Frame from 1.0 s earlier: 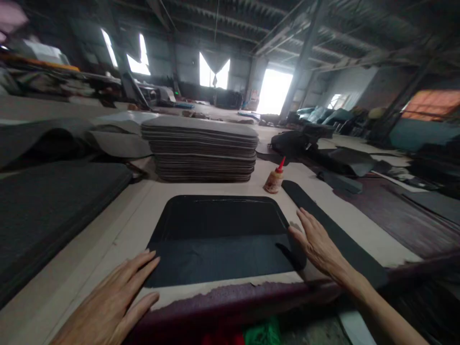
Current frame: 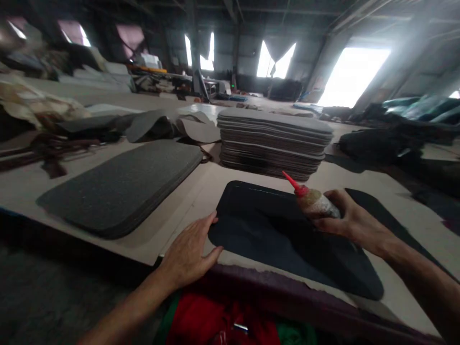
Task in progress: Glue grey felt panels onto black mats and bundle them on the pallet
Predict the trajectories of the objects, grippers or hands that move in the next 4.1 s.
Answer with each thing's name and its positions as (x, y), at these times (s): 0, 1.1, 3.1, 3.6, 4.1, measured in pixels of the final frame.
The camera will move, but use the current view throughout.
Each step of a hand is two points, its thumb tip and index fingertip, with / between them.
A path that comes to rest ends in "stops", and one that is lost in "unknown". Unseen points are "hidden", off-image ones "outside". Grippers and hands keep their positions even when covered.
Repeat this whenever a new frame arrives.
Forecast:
glue bottle with red nozzle: (315, 203) (239, 223) (369, 250) (387, 255) (407, 261)
right hand: (313, 218)/(317, 200) (245, 225)/(245, 215) (366, 243)/(361, 237) unknown

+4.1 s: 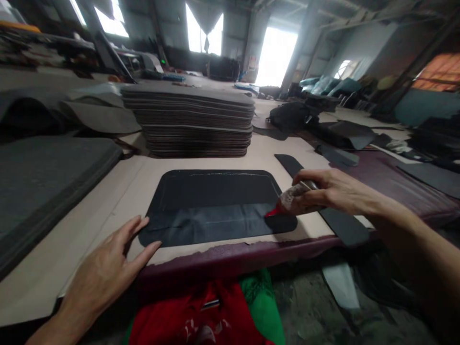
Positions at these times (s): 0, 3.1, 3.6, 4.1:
glue bottle with red nozzle: (293, 199) (213, 151) stops
grey felt panel: (43, 187) (43, 187) (20, 206) (9, 196)
left hand: (155, 241)/(142, 218) outside outside outside

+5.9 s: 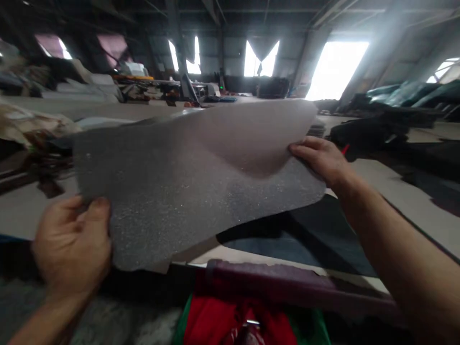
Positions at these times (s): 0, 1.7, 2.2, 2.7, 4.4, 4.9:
black mat: (305, 235) hidden hidden hidden hidden (316, 256)
grey felt panel: (201, 177) (289, 221) (293, 220) (293, 221) (284, 239) (296, 207)
right hand: (288, 150)/(287, 148) (347, 220)/(352, 224) unknown

